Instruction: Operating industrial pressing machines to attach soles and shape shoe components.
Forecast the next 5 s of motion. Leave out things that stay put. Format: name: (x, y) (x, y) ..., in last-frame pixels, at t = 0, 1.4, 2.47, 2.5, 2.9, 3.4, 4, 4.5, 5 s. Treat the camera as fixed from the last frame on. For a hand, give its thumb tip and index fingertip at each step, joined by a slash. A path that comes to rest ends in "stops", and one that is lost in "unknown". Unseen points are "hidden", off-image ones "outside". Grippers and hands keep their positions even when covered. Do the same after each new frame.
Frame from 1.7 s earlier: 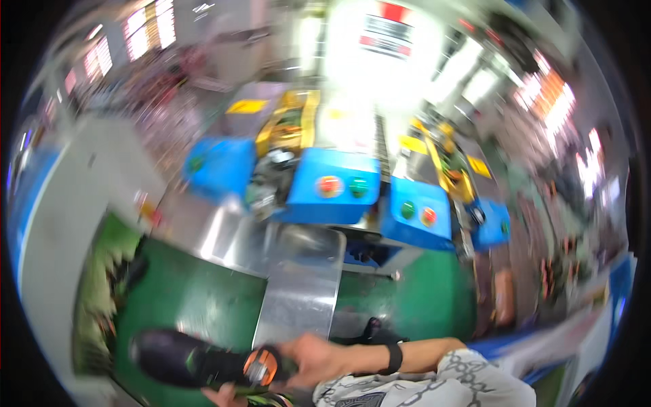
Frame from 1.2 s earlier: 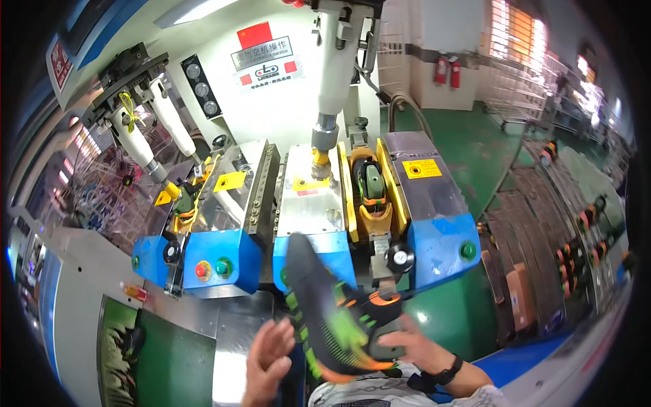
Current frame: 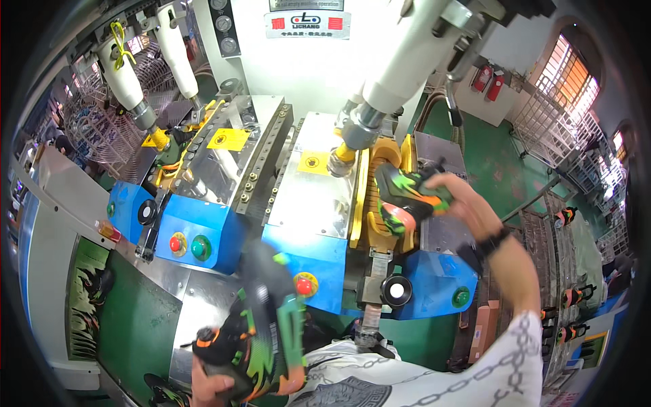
black sneaker with green and orange trim: (259, 331) (225, 342) (194, 368) (192, 368) outside hidden hidden hidden hidden
black sneaker with green and orange trim: (165, 391) hidden (181, 388) (182, 389) outside hidden hidden hidden hidden
black sneaker with green and orange trim: hidden hidden (125, 281) (125, 281) (125, 281) (125, 281) (125, 281) (125, 281) (117, 258)
left hand: (233, 383)/(220, 332) (220, 347)/(229, 335) (201, 400)/(191, 394) (196, 402)/(188, 396) outside/(167, 387) outside outside (148, 349)/(140, 342) (140, 360)/(132, 355)
right hand: (428, 185)/(419, 183) (237, 277)/(246, 246) (215, 381)/(210, 365) (210, 380)/(206, 368) outside unknown

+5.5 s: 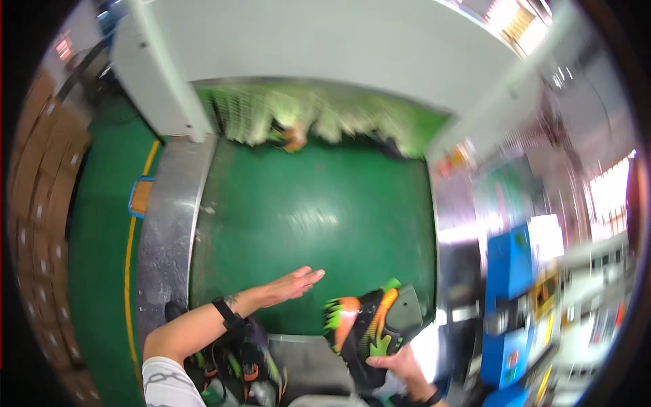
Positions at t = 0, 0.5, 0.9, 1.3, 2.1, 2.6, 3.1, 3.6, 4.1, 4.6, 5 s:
black sneaker with green and orange trim: hidden (554, 301) (554, 301) (547, 289) (420, 264) (417, 333) (428, 333) (409, 387) (296, 353) (306, 352) (306, 352)
black sneaker with green and orange trim: (368, 331) (391, 361) (470, 385) (511, 359) (541, 286) (536, 287) (557, 292) stops
black sneaker with green and orange trim: (285, 135) (285, 135) (285, 135) (285, 135) (285, 135) (285, 135) (285, 135) (285, 135) (285, 135) (285, 135) (273, 152)
left hand: (313, 276)/(307, 275) (402, 403)/(419, 377) (508, 353)/(504, 333) (542, 284)/(546, 272) (387, 289)/(382, 272) (395, 353)/(384, 329) (400, 360)/(408, 333) (382, 396)/(383, 384) (305, 367)/(283, 347) (270, 258)/(252, 234) (263, 237)/(258, 220)
right hand: (366, 360)/(377, 322) outside/(437, 399) outside (509, 403)/(510, 395) (552, 285)/(549, 288) (540, 281)/(545, 287) (536, 309)/(552, 303) (459, 396)/(472, 383) (437, 386)/(436, 381) (340, 247)/(352, 219) (278, 153)/(295, 137)

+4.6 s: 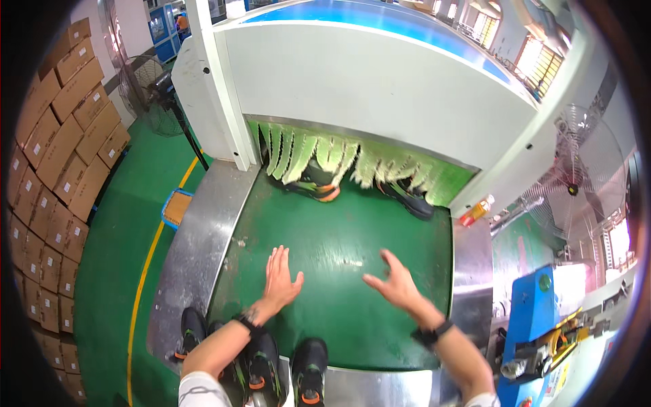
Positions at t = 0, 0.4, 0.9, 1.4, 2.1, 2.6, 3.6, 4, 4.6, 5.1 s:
black sneaker with green and orange trim: (310, 185) (318, 181) (434, 373) outside hidden hidden hidden hidden hidden hidden
left hand: (298, 278)/(285, 252) (294, 259)/(293, 242) (360, 303)/(352, 269) outside unknown
right hand: (368, 278)/(383, 253) (322, 183)/(340, 170) (439, 398)/(440, 392) outside unknown

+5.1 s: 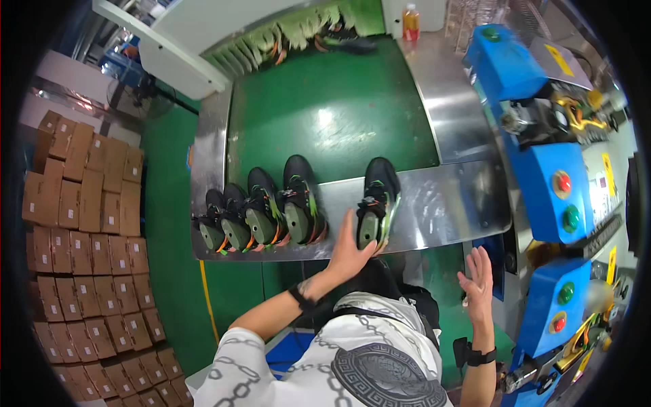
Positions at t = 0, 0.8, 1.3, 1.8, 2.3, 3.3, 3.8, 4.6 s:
black sneaker with green and orange trim: (377, 203) (435, 314) outside outside hidden hidden hidden hidden
black sneaker with green and orange trim: (302, 200) (362, 205) outside outside hidden hidden hidden hidden
black sneaker with green and orange trim: (344, 43) (344, 43) (344, 43) (344, 43) (344, 43) (333, 92) (303, 129) (543, 219)
left hand: (366, 241)/(347, 209) (325, 211)/(357, 187) outside outside (371, 238)/(397, 233) (277, 127)/(271, 119) (272, 121)/(312, 120) (556, 117)/(546, 97)
right hand: (458, 284)/(475, 250) (376, 304)/(420, 280) (198, 397)/outside outside (368, 343)/(387, 341) (342, 98)/(352, 90) (327, 154)/(369, 110) (533, 279)/(542, 263)

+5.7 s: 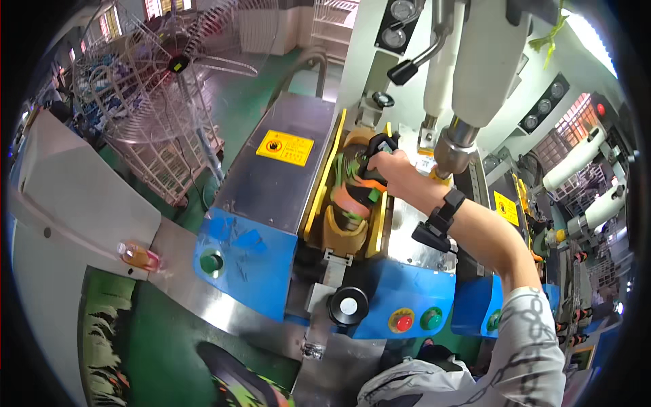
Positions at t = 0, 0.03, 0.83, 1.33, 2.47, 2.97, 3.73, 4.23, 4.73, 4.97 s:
black sneaker with green and orange trim: (244, 382) (254, 383) (331, 377) (333, 398) outside outside stops
black sneaker with green and orange trim: (122, 376) (122, 376) (122, 376) (122, 376) (122, 376) (122, 376) (125, 376) outside outside (509, 358)
left hand: outside outside (336, 395)/(305, 375) (308, 346)/(275, 327) outside outside outside outside outside (509, 367)/(497, 346)
right hand: (372, 159)/(376, 159) (370, 158)/(374, 158) (354, 182)/(373, 171) (295, 309)/(293, 275) (431, 392)/(419, 377) (365, 405)/(357, 396) (123, 383)/(110, 365) outside outside (513, 376)/(512, 357)

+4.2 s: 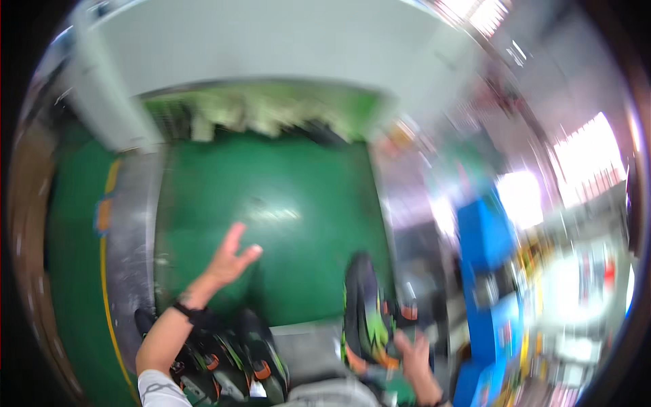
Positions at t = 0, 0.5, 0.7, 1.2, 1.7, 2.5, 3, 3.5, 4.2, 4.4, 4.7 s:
black sneaker with green and orange trim: (526, 380) (526, 380) (526, 380) (512, 371) (525, 394) (408, 383) (417, 377) (418, 373) (332, 364) (339, 360) (344, 371)
black sneaker with green and orange trim: (371, 317) (453, 371) outside outside outside (506, 369) (512, 368) (519, 372) stops
left hand: (251, 255)/(239, 231) (462, 394)/(466, 371) outside/(483, 397) (511, 367)/(517, 355) (517, 388)/(521, 373) (386, 393)/(390, 392) (406, 381)/(402, 375) (407, 378)/(406, 367) (319, 397)/(298, 382) (287, 379)/(255, 362) (259, 378)/(246, 357)
right hand: (388, 338)/(392, 328) outside/(482, 397) outside outside outside (512, 369)/(516, 368) (513, 372)/(520, 373) (479, 354)/(496, 343) (404, 402)/(412, 374) (334, 390)/(354, 365) (341, 385)/(346, 364)

